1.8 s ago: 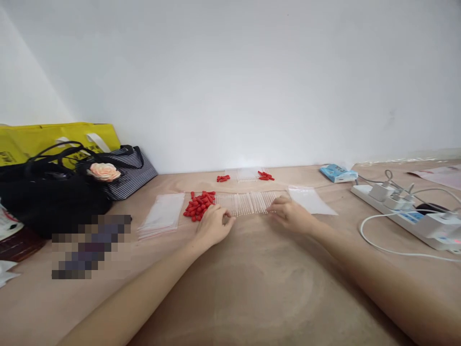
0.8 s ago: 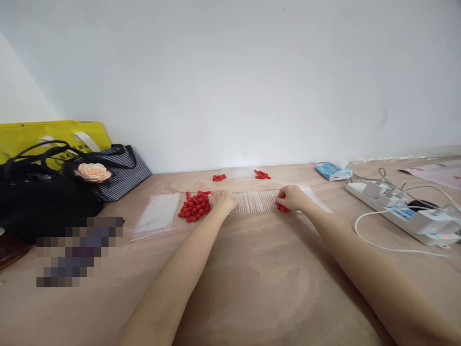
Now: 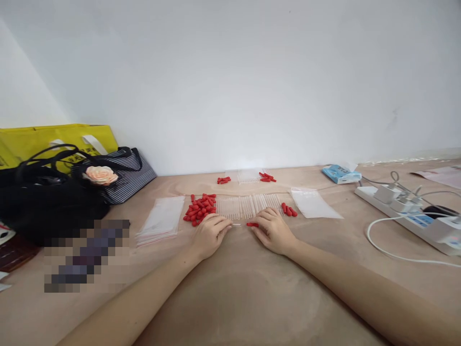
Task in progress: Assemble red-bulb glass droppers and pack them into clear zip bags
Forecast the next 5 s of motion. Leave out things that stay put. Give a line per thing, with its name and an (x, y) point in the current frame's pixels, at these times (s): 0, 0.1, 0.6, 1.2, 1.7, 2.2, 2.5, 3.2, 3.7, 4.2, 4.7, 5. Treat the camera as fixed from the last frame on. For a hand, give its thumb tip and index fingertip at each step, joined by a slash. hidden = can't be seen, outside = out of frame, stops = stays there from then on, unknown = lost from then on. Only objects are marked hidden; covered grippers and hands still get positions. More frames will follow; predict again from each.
red rubber bulb: (252, 225) (250, 226) (250, 226) (251, 229) (252, 231) (251, 232) (252, 232) (256, 231) stops
clear glass dropper tube: (233, 225) (235, 224) (238, 226) (239, 229) (239, 231) (239, 233) (240, 232) (244, 230) stops
left hand: (231, 225)/(235, 225) (232, 226)/(238, 225) (234, 227)/(240, 226) (238, 231)/(243, 228) (239, 234)/(245, 231) (240, 235)/(244, 232) (242, 234)/(247, 231) (242, 232)/(247, 227) (244, 234)/(246, 236) stops
right hand: (254, 229)/(249, 226) (252, 229)/(248, 227) (252, 228)/(246, 226) (251, 233)/(245, 230) (252, 234)/(246, 232) (252, 235)/(247, 235) (253, 235)/(248, 234) (253, 234)/(249, 226) (253, 238)/(252, 236) (251, 236)/(250, 236) (251, 233)/(250, 236) (252, 235)/(253, 233)

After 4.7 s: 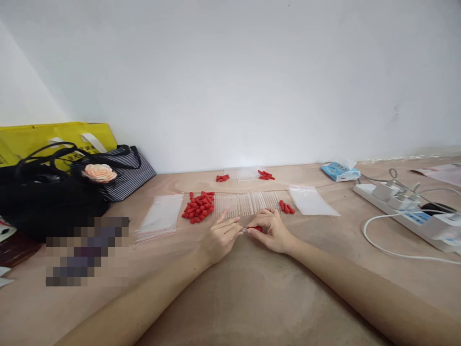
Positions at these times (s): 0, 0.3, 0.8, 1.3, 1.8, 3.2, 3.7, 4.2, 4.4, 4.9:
red rubber bulb: (255, 229) (255, 229) (252, 230) (248, 215) (289, 188) (290, 196) stops
clear glass dropper tube: (241, 230) (241, 231) (238, 232) (232, 226) (299, 202) (298, 210) stops
red rubber bulb: hidden hidden hidden hidden hidden hidden (281, 202) (255, 226) stops
clear glass dropper tube: hidden hidden hidden hidden hidden hidden (243, 203) (234, 230) (234, 230) (237, 227)
left hand: (240, 231)/(244, 232) (240, 230)/(245, 232) (238, 233)/(243, 232) (239, 227)/(244, 224) (239, 230)/(242, 228) (251, 205)/(247, 200) (252, 202)/(250, 198) (228, 229)/(223, 234) (230, 230)/(229, 230) (238, 226)/(235, 230)
right hand: (247, 230)/(247, 233) (249, 232)/(249, 230) (250, 233)/(249, 233) (240, 221)/(243, 221) (289, 190)/(292, 190) (285, 203)/(293, 211) (280, 205)/(283, 211) (254, 228)/(256, 230) (255, 234)/(253, 227) (256, 230)/(251, 228)

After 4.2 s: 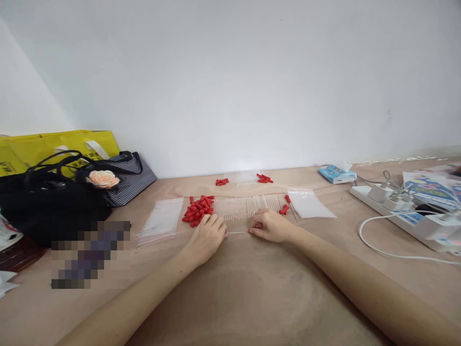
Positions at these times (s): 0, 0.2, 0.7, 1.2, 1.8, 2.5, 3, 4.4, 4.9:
left hand: (227, 232)/(223, 237) (229, 233)/(228, 233) (237, 230)/(234, 233) (237, 229)/(241, 231) (237, 230)/(242, 234) (239, 231)/(242, 235) (240, 232)/(242, 235) (240, 236)/(241, 239) (240, 235)/(240, 239)
right hand: (252, 231)/(254, 233) (253, 237)/(252, 230) (254, 233)/(249, 231) (253, 233)/(248, 230) (252, 235)/(244, 233) (251, 236)/(242, 233) (247, 236)/(245, 236) (247, 239)/(247, 242) (245, 240)/(245, 240)

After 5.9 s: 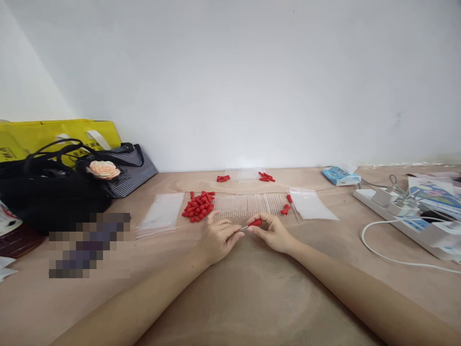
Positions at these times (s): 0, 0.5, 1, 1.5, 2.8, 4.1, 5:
red rubber bulb: (255, 223) (293, 183) (290, 195) hidden (287, 197) stops
clear glass dropper tube: (240, 231) (286, 203) (295, 210) hidden (294, 212) stops
red rubber bulb: hidden hidden hidden (287, 207) (262, 231) (254, 227) (255, 231)
clear glass dropper tube: hidden hidden hidden hidden (245, 203) (238, 229) (241, 232)
left hand: (242, 232)/(243, 232) (238, 232)/(241, 225) (238, 233)/(239, 232) (236, 220)/(236, 221) (256, 200)/(254, 201) (237, 228)/(234, 231) (241, 233)/(243, 235)
right hand: (248, 230)/(247, 226) (294, 186)/(290, 185) (285, 196)/(285, 190) (283, 212)/(284, 213) (264, 239)/(258, 232) (253, 230)/(250, 230) (252, 234)/(250, 238)

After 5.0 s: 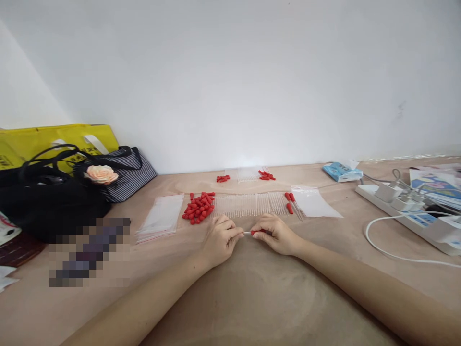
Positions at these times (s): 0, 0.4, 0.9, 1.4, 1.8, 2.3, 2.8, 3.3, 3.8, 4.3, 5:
red rubber bulb: (256, 233) (257, 232) (255, 230) (258, 231) (257, 230) (257, 220) (287, 180) (284, 193) stops
clear glass dropper tube: (242, 234) (242, 232) (241, 231) (243, 231) (242, 231) (242, 229) (285, 201) (290, 206) (291, 208) stops
red rubber bulb: (290, 208) (290, 208) (290, 208) (290, 208) (290, 208) (290, 208) (290, 208) (290, 208) (290, 203) (260, 229) (263, 228)
left hand: (242, 234)/(244, 236) (243, 232)/(244, 237) (243, 231)/(246, 235) (241, 232)/(242, 234) (241, 231)/(241, 235) (241, 229)/(242, 233) (241, 227)/(242, 227) (240, 228)/(240, 232) (229, 220)/(225, 212) (235, 222)/(238, 214) (244, 203)/(237, 200)
right hand: (253, 235)/(251, 238) (252, 236)/(251, 236) (250, 234)/(249, 234) (254, 236)/(252, 234) (252, 236)/(250, 235) (254, 227)/(252, 217) (283, 185)/(282, 180) (285, 197)/(286, 195) (289, 208)/(290, 204) (260, 233)/(253, 229) (260, 231)/(255, 229)

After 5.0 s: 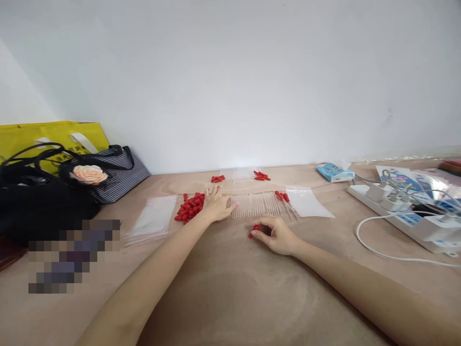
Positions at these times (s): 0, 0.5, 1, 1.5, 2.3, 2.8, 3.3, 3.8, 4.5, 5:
red rubber bulb: (256, 230) (254, 231) (252, 232) (250, 228) (252, 231) (248, 234) (252, 230) (250, 232) (250, 227) (267, 193)
clear glass dropper tube: (223, 206) (224, 256) (233, 238) (237, 227) (238, 231) (236, 232) (237, 231) (236, 234) (236, 231) (264, 214)
left hand: (238, 204)/(232, 201) (234, 242)/(224, 235) (232, 239)/(230, 242) (236, 229)/(240, 228) (237, 233)/(242, 232) (238, 233)/(243, 235) (235, 232)/(235, 236) (236, 233)/(235, 240) (235, 231)/(235, 236) (236, 231)/(238, 226)
right hand: (254, 233)/(249, 230) (257, 234)/(253, 234) (254, 233)/(250, 233) (252, 230)/(243, 229) (247, 235)/(246, 235) (243, 236)/(242, 235) (249, 233)/(247, 231) (247, 236)/(246, 235) (250, 235)/(244, 219) (266, 191)/(266, 184)

